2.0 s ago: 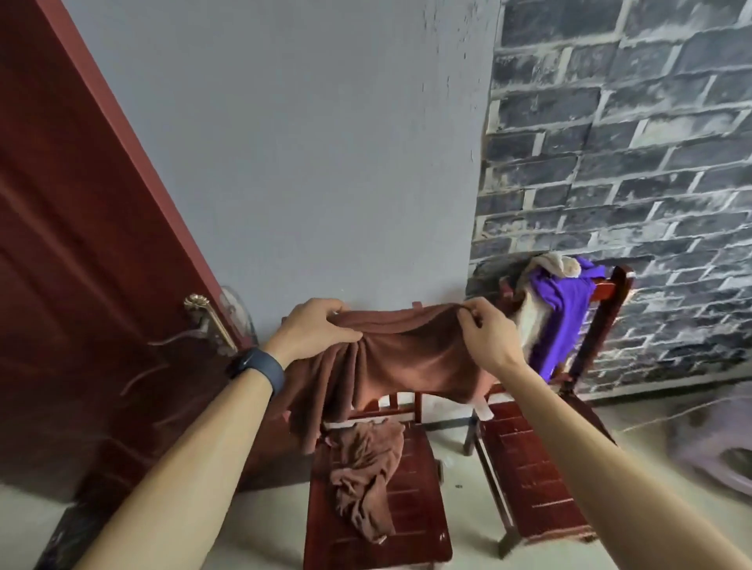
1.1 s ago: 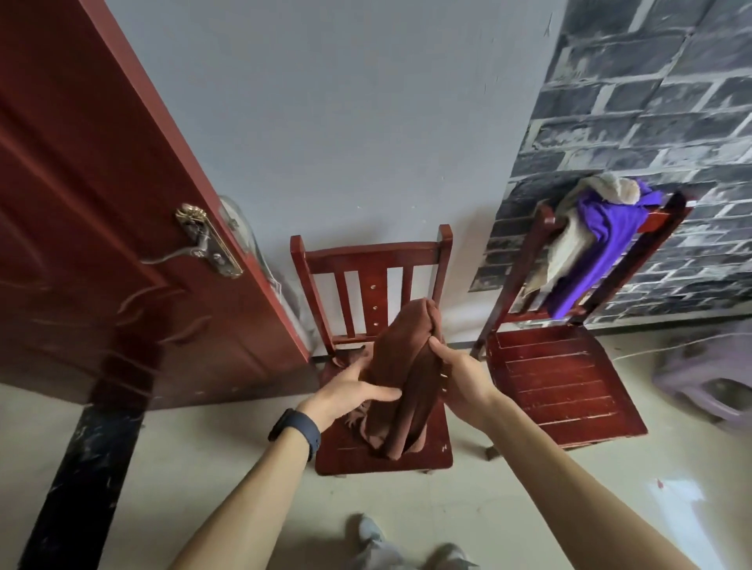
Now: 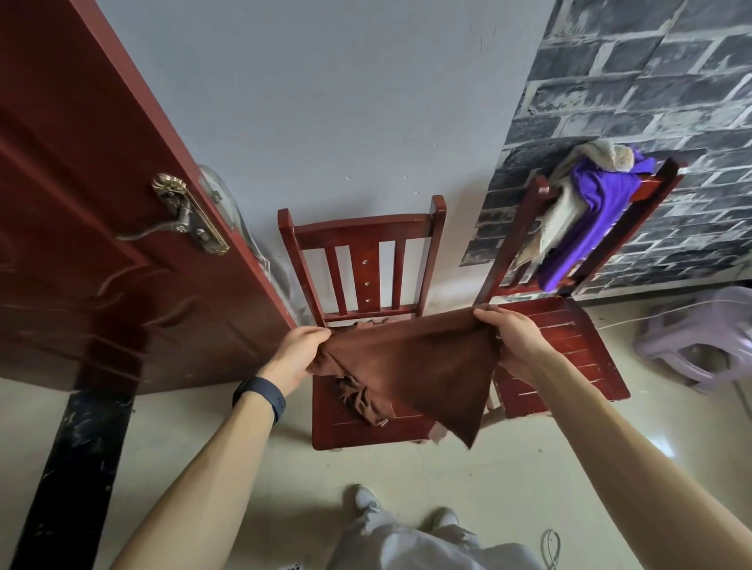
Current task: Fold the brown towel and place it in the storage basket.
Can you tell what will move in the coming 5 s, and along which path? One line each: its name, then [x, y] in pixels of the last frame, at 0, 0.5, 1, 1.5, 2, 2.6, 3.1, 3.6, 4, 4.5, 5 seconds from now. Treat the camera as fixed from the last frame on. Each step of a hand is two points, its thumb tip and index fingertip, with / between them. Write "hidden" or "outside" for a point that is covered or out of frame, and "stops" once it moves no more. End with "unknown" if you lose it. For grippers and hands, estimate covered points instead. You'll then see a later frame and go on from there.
brown towel: [417, 367] [401, 357] [407, 335] [436, 336] [446, 331] [552, 377] [556, 351] [534, 350] stops
left hand: [329, 331]/[334, 331] [299, 312]/[310, 305] [320, 313]/[311, 287] [347, 298]/[339, 289] [360, 290]/[357, 275] [462, 337]/[460, 341] [498, 308]/[497, 308] [482, 345]/[471, 335] [485, 370]/[482, 370] [484, 374]/[486, 375] [476, 376]/[471, 376]
right hand: [473, 314]/[467, 313] [498, 312]/[502, 306] [519, 319]/[503, 299] [540, 301]/[539, 298] [562, 307]/[559, 286] [669, 400]/[660, 391] [627, 334]/[622, 331] [584, 364]/[596, 364] [565, 415]/[566, 416] [571, 417]/[576, 422] [577, 416]/[580, 417]

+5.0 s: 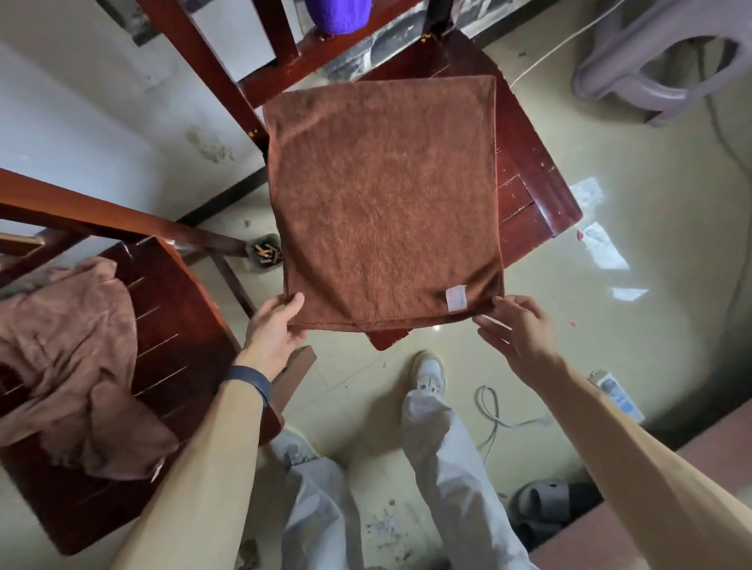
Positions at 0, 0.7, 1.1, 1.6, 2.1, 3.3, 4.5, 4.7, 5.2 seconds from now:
brown towel: [385, 202] [397, 237] [438, 228] [518, 240] outside [426, 246] [419, 231] [433, 224] [424, 201]
left hand: [305, 297]/[300, 296] [281, 358]/[305, 342] [286, 310]/[285, 302] [255, 237]/[229, 229] outside [315, 209]/[310, 214] [378, 224]/[359, 193] [403, 230]/[388, 187] [416, 263]/[406, 235]
right hand: [495, 302]/[500, 304] [527, 336]/[512, 318] [630, 296]/[617, 272] outside outside [542, 199]/[538, 208] [450, 204]/[459, 169] [474, 203]/[487, 167] [489, 278]/[513, 265]

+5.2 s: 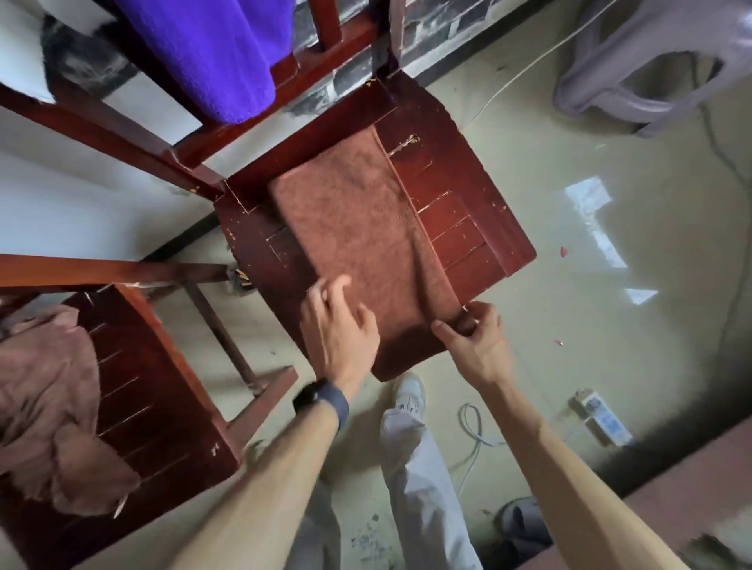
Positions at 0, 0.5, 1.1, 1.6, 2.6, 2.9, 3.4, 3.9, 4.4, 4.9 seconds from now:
brown towel: [367, 249] [373, 257] [384, 320] [372, 274] [368, 264] [362, 264] [362, 260] [367, 267] [578, 285] hidden
left hand: [359, 311]/[349, 283] [386, 374]/[378, 386] [381, 440]/[380, 405] [310, 261]/[317, 273] [296, 249]/[288, 247] [353, 275]/[334, 230] [312, 271]/[281, 251] [323, 272]/[314, 273] [363, 192]/[398, 110] unknown
right hand: [437, 322]/[464, 307] [463, 323]/[465, 329] [485, 387]/[477, 381] [423, 220]/[427, 229] [396, 184]/[430, 199] [376, 238]/[378, 200] [408, 232]/[425, 218] [410, 257]/[415, 252] outside unknown

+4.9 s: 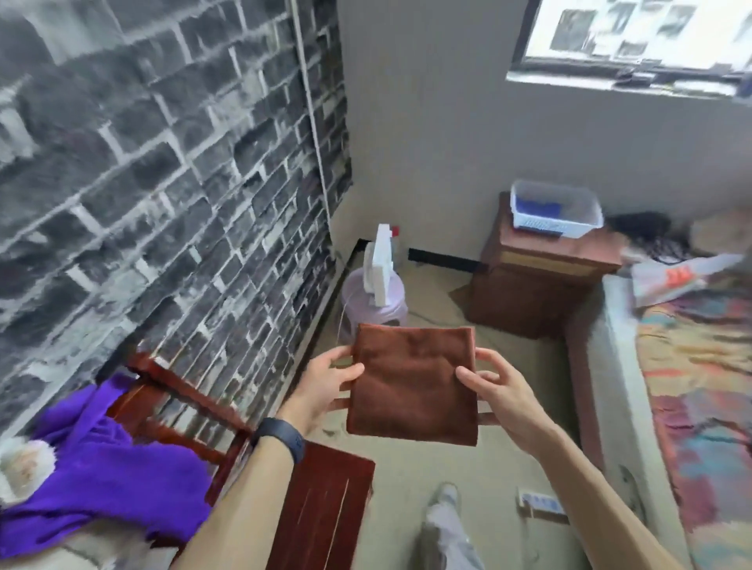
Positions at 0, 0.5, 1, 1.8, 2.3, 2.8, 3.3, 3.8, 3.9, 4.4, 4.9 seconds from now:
brown towel: [414, 383] [547, 247] [562, 200] [547, 206] [542, 210] [542, 210] [542, 210] [542, 210] [542, 210] hidden hidden
left hand: [364, 366]/[365, 348] [505, 231]/[515, 226] [530, 190]/[539, 186] [526, 193]/[518, 195] [534, 193]/[529, 188] [538, 206]/[525, 202] [537, 208]/[528, 198] [484, 188]/[474, 183] [461, 203]/[448, 201] [399, 389]/[376, 401] outside
right hand: [457, 370]/[460, 355] [590, 238]/[589, 234] [592, 192]/[593, 193] [565, 199]/[566, 202] [558, 208]/[560, 217] [547, 210]/[549, 205] [544, 210]/[547, 205] [526, 180]/[515, 179] [500, 177]/[490, 177] [403, 308]/[390, 307] [317, 544]/outside

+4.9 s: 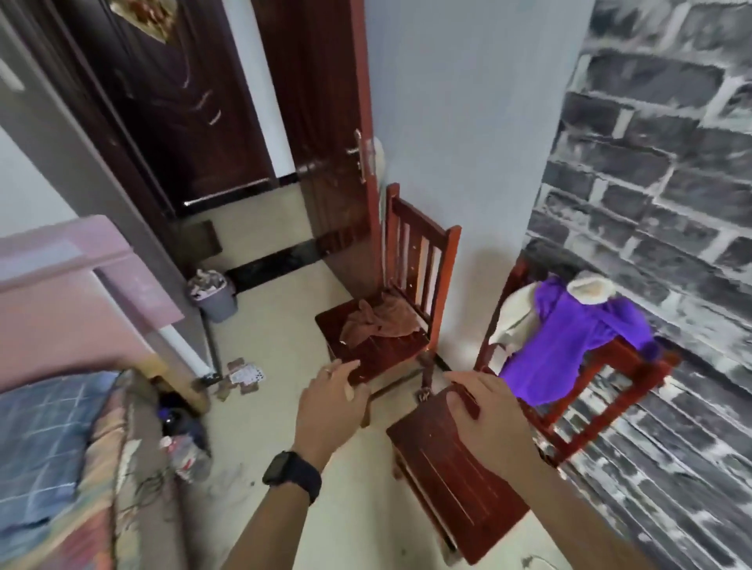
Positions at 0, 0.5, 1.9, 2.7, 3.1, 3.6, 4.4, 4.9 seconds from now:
brown towel: [380, 320] [380, 320] [379, 317] [347, 220] [344, 224] [340, 199] [341, 223] [344, 237]
left hand: [363, 383]/[357, 361] [274, 297]/[278, 280] [329, 325]/[342, 317] [366, 212]/[367, 215] [351, 195]/[349, 198] [352, 167]/[363, 163] [358, 200]/[370, 199] [350, 227]/[358, 230]
right hand: [454, 396]/[446, 379] [343, 296]/[338, 286] [365, 319]/[371, 333] [364, 207]/[371, 207] [377, 209]/[381, 214] [351, 178]/[356, 179] [353, 206]/[369, 211] [355, 230]/[354, 237]

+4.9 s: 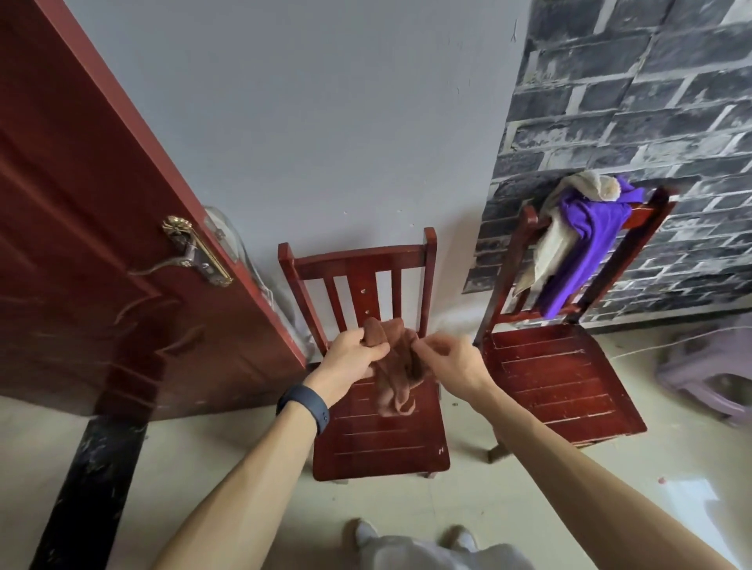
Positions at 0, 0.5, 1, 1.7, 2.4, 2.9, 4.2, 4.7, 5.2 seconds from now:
brown towel: [394, 364] [390, 373] [385, 347] [375, 366] [354, 427] [369, 429] [373, 400] [375, 417] [375, 393]
left hand: [389, 345]/[389, 337] [334, 344]/[336, 353] [307, 341]/[307, 317] [284, 345]/[291, 327] [267, 388]/[279, 385] [285, 435]/[291, 426] [326, 358]/[328, 363] [325, 468]/[314, 472] [326, 445]/[328, 444]
right hand: [417, 340]/[415, 349] [433, 327]/[435, 334] [483, 302]/[483, 294] [481, 323]/[472, 312] [446, 393]/[443, 386] [458, 416]/[448, 412] [424, 357]/[425, 354] [422, 467]/[436, 480] [428, 427]/[432, 430]

